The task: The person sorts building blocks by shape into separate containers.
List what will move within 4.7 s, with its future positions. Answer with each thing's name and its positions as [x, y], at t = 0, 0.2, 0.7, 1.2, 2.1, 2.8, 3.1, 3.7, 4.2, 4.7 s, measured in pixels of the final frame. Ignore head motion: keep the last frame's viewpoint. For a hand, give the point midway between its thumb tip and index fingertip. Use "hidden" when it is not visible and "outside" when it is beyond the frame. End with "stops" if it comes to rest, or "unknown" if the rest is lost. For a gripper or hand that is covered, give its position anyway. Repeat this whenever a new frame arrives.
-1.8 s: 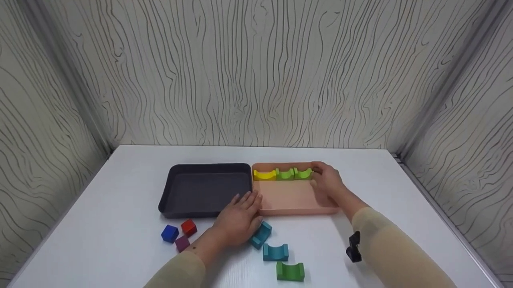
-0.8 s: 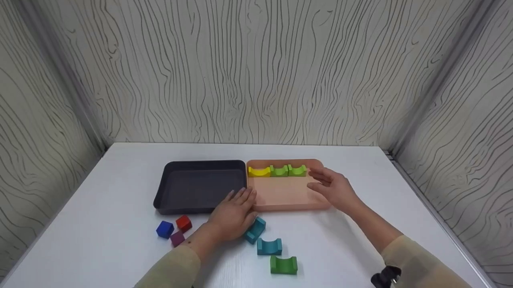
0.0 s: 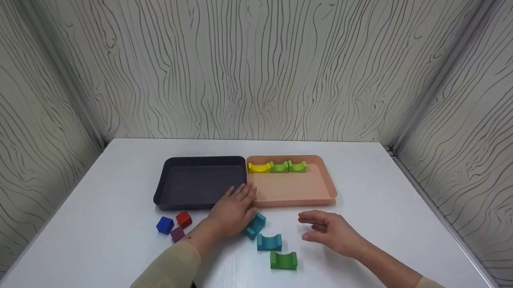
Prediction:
dark green arch block: [283, 261] [283, 261] [283, 261] [283, 261] [284, 259] [285, 259] [285, 259] [286, 258] [290, 248] [293, 230]
right hand: [306, 231] [302, 245] [299, 259] [296, 263] [297, 264] [298, 261] [298, 261] [298, 259] [303, 249] [305, 233]

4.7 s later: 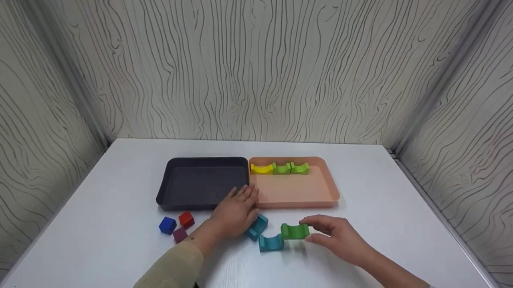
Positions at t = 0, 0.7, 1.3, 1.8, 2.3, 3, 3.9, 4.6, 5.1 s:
dark green arch block: [295, 232] [293, 191] [283, 176] [278, 173] [272, 177] [265, 179] stops
right hand: [308, 235] [307, 198] [296, 182] [291, 178] [284, 179] [278, 181] [281, 181] [291, 182] [294, 190]

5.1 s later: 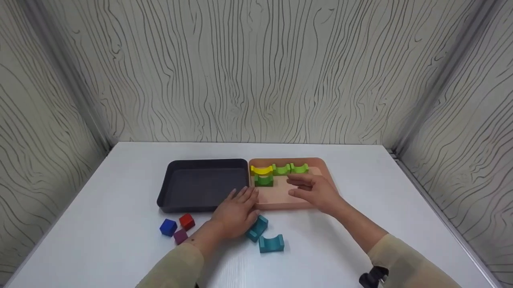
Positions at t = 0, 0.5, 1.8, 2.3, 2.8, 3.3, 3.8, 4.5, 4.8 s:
teal arch block: [271, 244] [271, 244] [271, 244] [271, 244] [271, 244] [272, 244] [275, 242] [288, 217] [293, 200]
right hand: [294, 191] [293, 207] [285, 241] [285, 238] [283, 240] [284, 242] [286, 242] [300, 220] [305, 205]

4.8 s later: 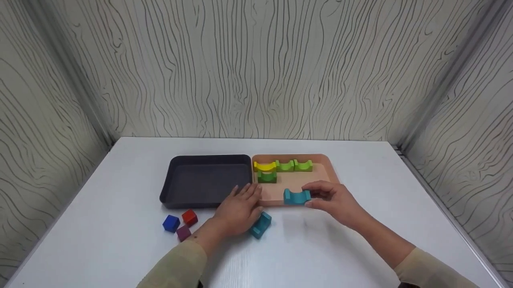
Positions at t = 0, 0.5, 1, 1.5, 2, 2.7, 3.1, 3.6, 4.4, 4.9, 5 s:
teal arch block: [297, 198] [296, 180] [297, 173] [296, 174] [293, 178] stops
right hand: [309, 202] [307, 185] [307, 177] [307, 178] [303, 181] [301, 181] [305, 175] [305, 178] [284, 217] [276, 219] [275, 219]

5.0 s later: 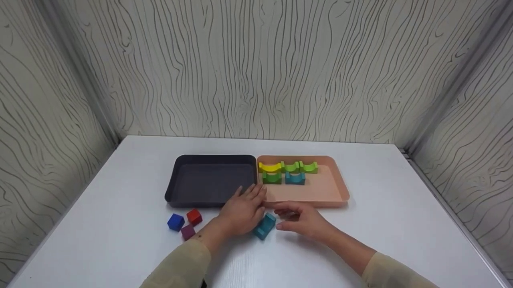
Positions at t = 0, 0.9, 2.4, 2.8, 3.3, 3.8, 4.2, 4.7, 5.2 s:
teal arch block: [265, 226] [265, 226] [267, 232] [268, 232] [273, 226] [295, 203] [312, 185] [318, 175] [320, 172]
right hand: [279, 221] [274, 226] [278, 232] [278, 231] [284, 227] [306, 206] [322, 189] [329, 179] [329, 176]

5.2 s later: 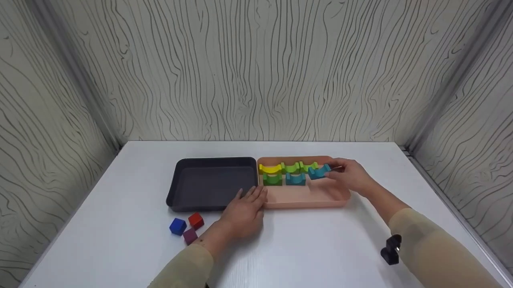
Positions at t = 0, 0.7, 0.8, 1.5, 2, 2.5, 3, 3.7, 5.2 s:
teal arch block: [320, 172] [317, 174] [317, 174] [316, 183] stops
left hand: [271, 205] [271, 206] [271, 205] [271, 206] [271, 206] [272, 205] [271, 205] [272, 199] [181, 198]
right hand: [330, 176] [327, 177] [327, 178] [325, 184] [324, 186] [326, 184] [327, 183] [331, 185] [265, 216]

